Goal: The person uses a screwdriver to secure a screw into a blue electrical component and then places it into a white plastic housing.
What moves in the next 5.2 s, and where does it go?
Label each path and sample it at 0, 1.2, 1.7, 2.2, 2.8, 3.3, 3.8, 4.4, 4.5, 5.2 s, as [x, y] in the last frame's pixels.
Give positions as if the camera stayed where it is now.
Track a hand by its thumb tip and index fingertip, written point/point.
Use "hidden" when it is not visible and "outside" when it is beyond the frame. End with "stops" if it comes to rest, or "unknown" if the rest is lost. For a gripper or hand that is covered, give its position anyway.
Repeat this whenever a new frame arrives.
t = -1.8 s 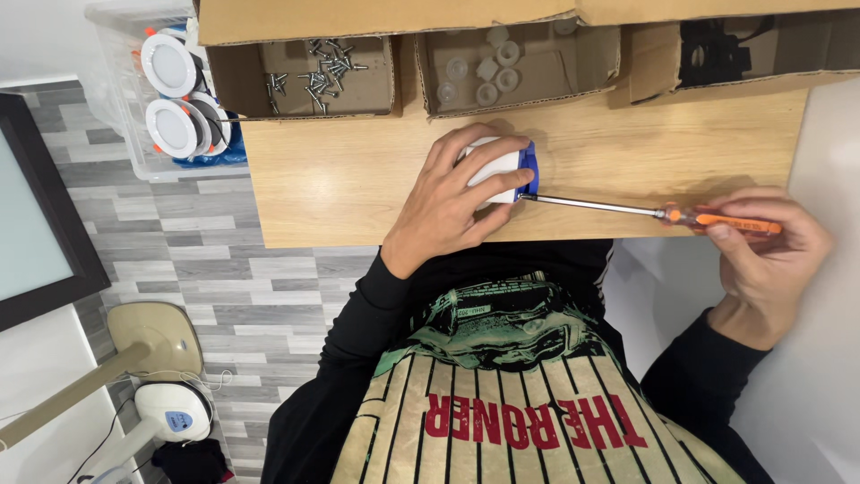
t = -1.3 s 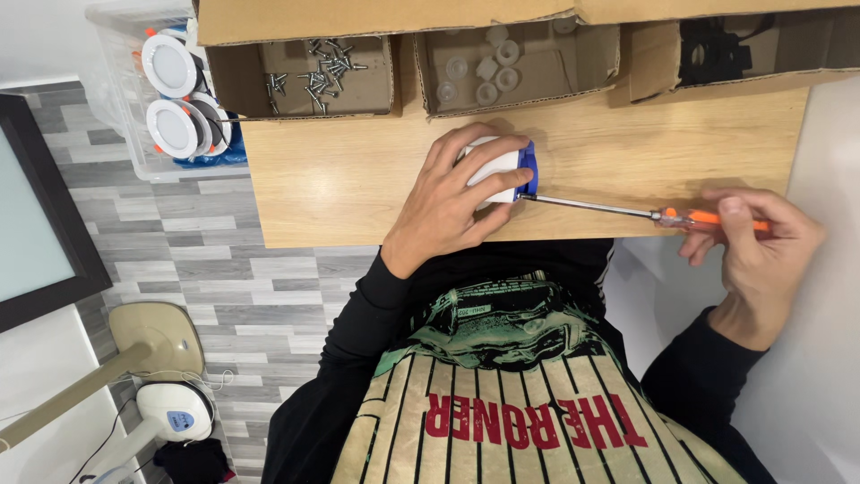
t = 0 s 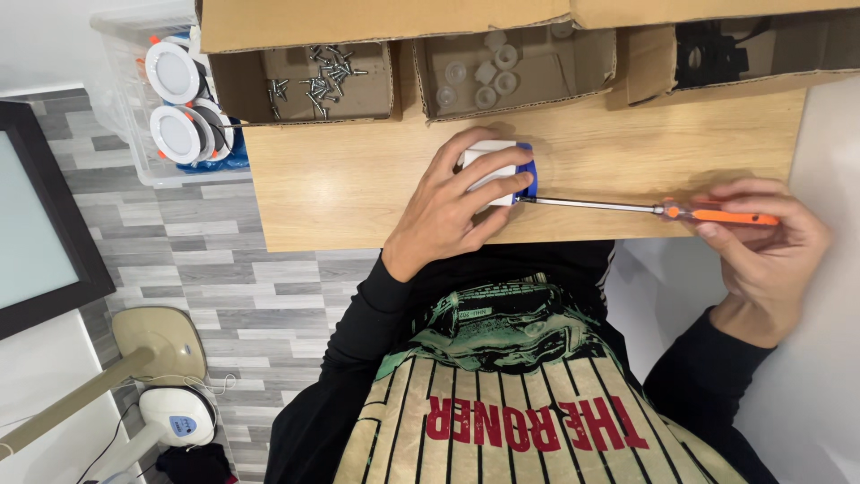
orange-handled screwdriver: [664, 211] [659, 214] [660, 208] [668, 216] [691, 208] [686, 180] [654, 174] [634, 172] [635, 171] [645, 168]
blue socket with hinged lid: [525, 172] [526, 172] [526, 172] [526, 173] [524, 178] [524, 178] [522, 181] [522, 195] [522, 195] [552, 254]
white plastic housing: [489, 172] [490, 173] [491, 173] [492, 175] [493, 179] [493, 179] [504, 183] [498, 196] [497, 197] [516, 190]
left hand: [513, 196]/[528, 179] [505, 199]/[524, 187] [508, 197]/[524, 188] [519, 195]/[525, 187] [501, 196]/[494, 187] [396, 127]/[375, 127] [540, 208]/[545, 155] [547, 233]/[545, 177] [546, 230]/[546, 177] [564, 296]/[575, 249]
right hand: [696, 225]/[727, 208] [712, 200]/[714, 195] [740, 212]/[720, 182] [735, 231]/[742, 212] [775, 227]/[767, 213] [753, 198]/[761, 194] [680, 190]/[705, 181] [655, 191]/[676, 183] [655, 191]/[677, 182] [577, 220]/[579, 216]

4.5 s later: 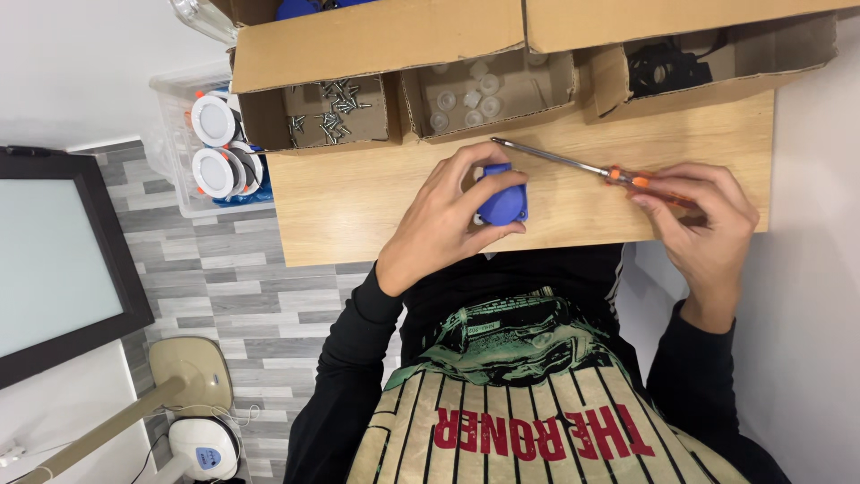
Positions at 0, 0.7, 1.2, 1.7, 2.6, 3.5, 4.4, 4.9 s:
orange-handled screwdriver: [611, 175] [616, 169] [616, 169] [616, 169] [665, 158] [596, 72] [591, 58] [617, 39]
blue socket with hinged lid: [503, 198] [528, 247] [523, 221] [376, 185] outside [226, 132] [269, 80] [204, 70]
white plastic housing: [484, 203] [502, 202] stops
black rubber gasket: hidden [550, 247] [558, 223] hidden hidden hidden hidden hidden
left hand: [526, 228]/[520, 179] [541, 284]/[545, 238] [534, 262]/[530, 208] [419, 286]/[317, 207] outside [50, 143]/[257, 55] outside/[313, 30] outside
right hand: [633, 192]/[651, 182] [549, 215]/[550, 211] [580, 205]/[577, 209] [720, 92]/[733, 83] [647, 167]/[645, 142] [656, 40]/[601, 55] [639, 3]/[521, 48] outside/[561, 31]

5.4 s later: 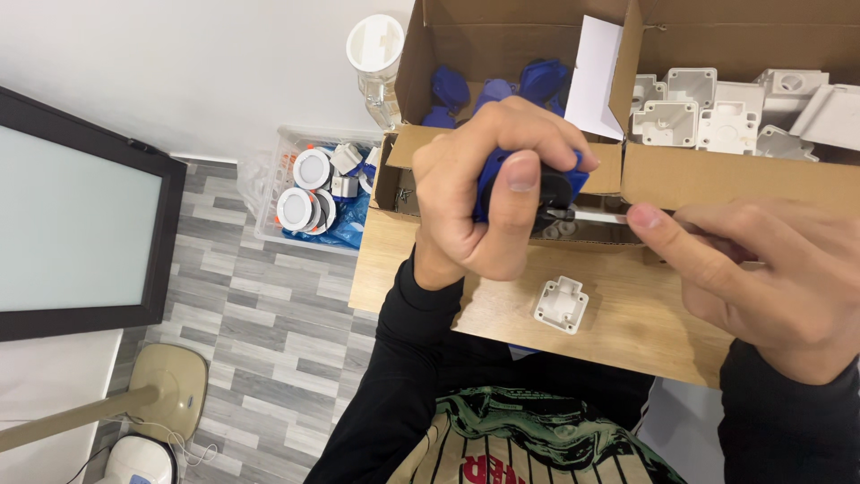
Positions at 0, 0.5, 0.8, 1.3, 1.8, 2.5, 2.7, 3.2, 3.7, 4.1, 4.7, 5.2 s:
orange-handled screwdriver: [685, 226] [662, 214] [673, 221] [683, 243] [677, 228] [637, 196] [646, 213] [682, 215] [776, 175] [752, 210] [755, 215] [786, 235]
blue socket with hinged lid: [533, 188] [523, 178] [526, 183] [527, 205] [534, 184] [538, 129] [534, 142] [523, 137] [630, 108] [670, 142] [679, 160] [690, 181]
left hand: [526, 153]/[563, 161] [538, 158]/[560, 170] [520, 164]/[557, 166] [493, 173]/[558, 174] [495, 136]/[556, 167] [506, 76]/[560, 110] [503, 102]/[552, 126] [503, 121]/[549, 124] [640, 150]/[651, 54] [652, 120]/[696, 95] [658, 125]/[733, 102] [671, 144]/[742, 142]
right hand: [717, 202]/[640, 211] [677, 188]/[617, 203] [724, 203]/[621, 207] [724, 214]/[635, 227] [714, 221]/[623, 215] [649, 187]/[599, 165] [608, 207]/[583, 174] [666, 218]/[635, 175] [748, 167]/[751, 123] [651, 207]/[740, 119] [656, 185]/[736, 126] [703, 232]/[741, 152]

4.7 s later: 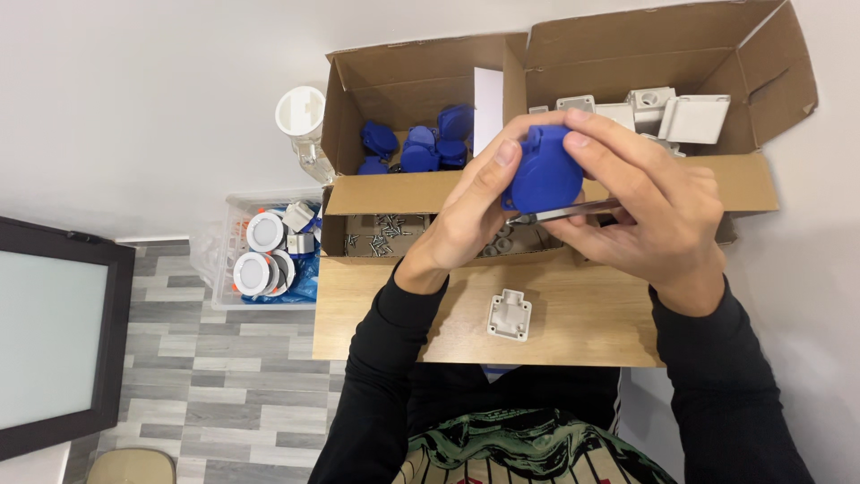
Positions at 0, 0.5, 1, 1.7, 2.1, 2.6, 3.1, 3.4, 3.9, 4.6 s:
orange-handled screwdriver: [607, 204] [632, 215] [711, 131] [663, 210] [622, 241] [621, 249] [614, 254] [616, 239] [657, 219] [647, 210]
blue socket with hinged lid: [544, 171] [556, 185] [561, 199] [554, 200] [550, 202] [550, 205] [545, 205] [538, 192] [552, 193] [547, 179]
left hand: [514, 147]/[575, 121] [527, 159]/[586, 150] [541, 165]/[613, 151] [521, 158]/[600, 152] [506, 175]/[584, 136] [526, 199]/[583, 135] [521, 208]/[578, 131] [531, 216]/[565, 122] [551, 207]/[552, 154] [551, 226]/[534, 131]
right hand: [536, 193]/[575, 139] [577, 224]/[588, 158] [673, 120]/[633, 177] [625, 223]/[603, 166] [530, 250]/[582, 176] [532, 247]/[581, 182] [531, 241]/[579, 179] [526, 233]/[579, 175] [594, 208]/[606, 148] [602, 211]/[601, 138]

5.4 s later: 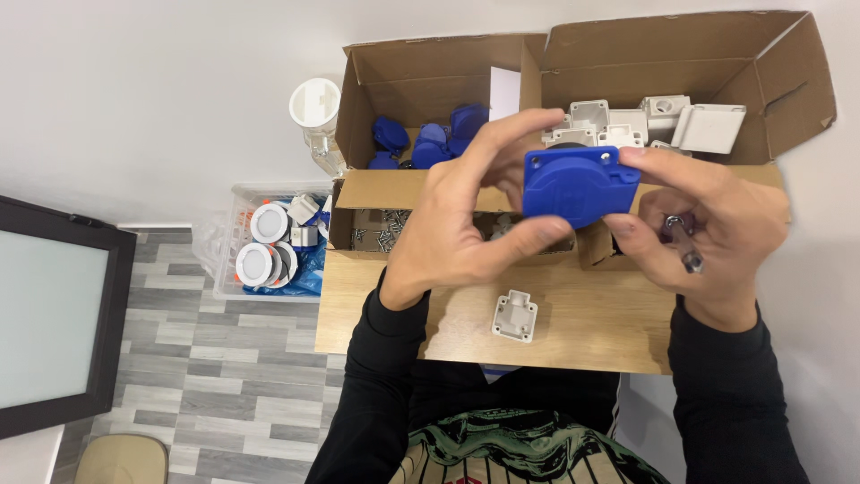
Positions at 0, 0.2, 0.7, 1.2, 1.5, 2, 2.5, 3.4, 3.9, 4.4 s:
orange-handled screwdriver: [677, 231] [673, 231] [671, 220] [681, 230] [678, 233] [683, 225] [682, 237] [658, 235] [569, 281] [548, 293]
blue socket with hinged lid: [576, 184] [571, 181] [565, 182] [572, 182] [565, 187] [570, 189] [566, 196] [461, 145] [421, 107] hidden
left hand: [565, 226]/[556, 116] [539, 194]/[563, 131] [556, 227]/[559, 146] [576, 249]/[567, 130] [567, 236]/[567, 151] [557, 209]/[579, 187] [578, 253]/[570, 150] [512, 149]/[503, 111] [434, 112]/[435, 78] [441, 105]/[440, 78]
right hand: [611, 209]/[636, 154] [603, 209]/[630, 164] [624, 215]/[633, 143] [610, 198]/[638, 154] [603, 199]/[627, 168] [611, 206]/[632, 151] [602, 216]/[629, 171] [582, 237]/[584, 184] [520, 327]/[507, 277] [523, 331]/[513, 299]

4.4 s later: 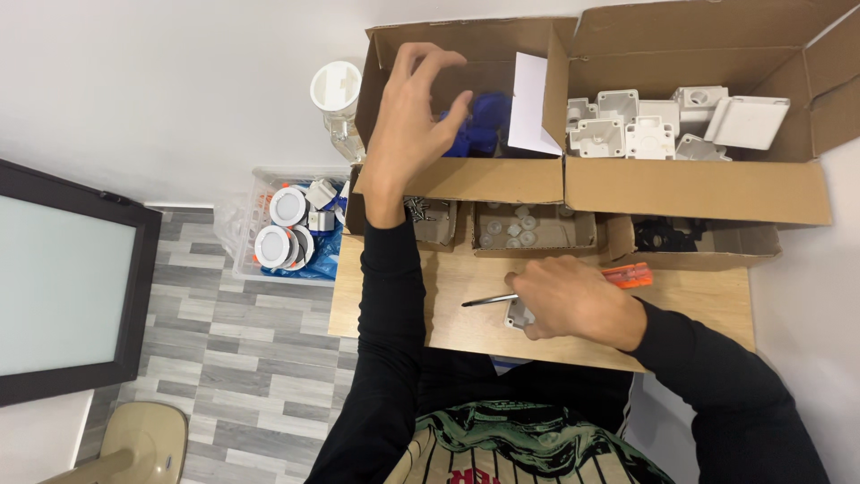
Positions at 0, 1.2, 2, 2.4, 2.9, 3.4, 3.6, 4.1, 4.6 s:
orange-handled screwdriver: [564, 289] [693, 257] [710, 216] [709, 225] [736, 251] [696, 252] [703, 253] [726, 254] [724, 253]
white plastic housing: [524, 312] [788, 177] [719, 205] [710, 196] [780, 202] [690, 192] [698, 191] hidden [697, 194]
left hand: [464, 93]/[464, 64] [585, 246]/[611, 136] [574, 224]/[612, 159] [568, 216]/[615, 174] [574, 286]/[602, 113] [582, 247]/[576, 115] [583, 240]/[578, 122] [582, 223]/[574, 160] [577, 216]/[581, 172]
right hand: [537, 327]/[528, 293] [611, 245]/[631, 193] [638, 247]/[651, 120] [617, 248]/[637, 145] [621, 237]/[671, 162] [609, 230]/[654, 178] [620, 223]/[675, 165] [648, 231]/[698, 158] [651, 227]/[675, 154]

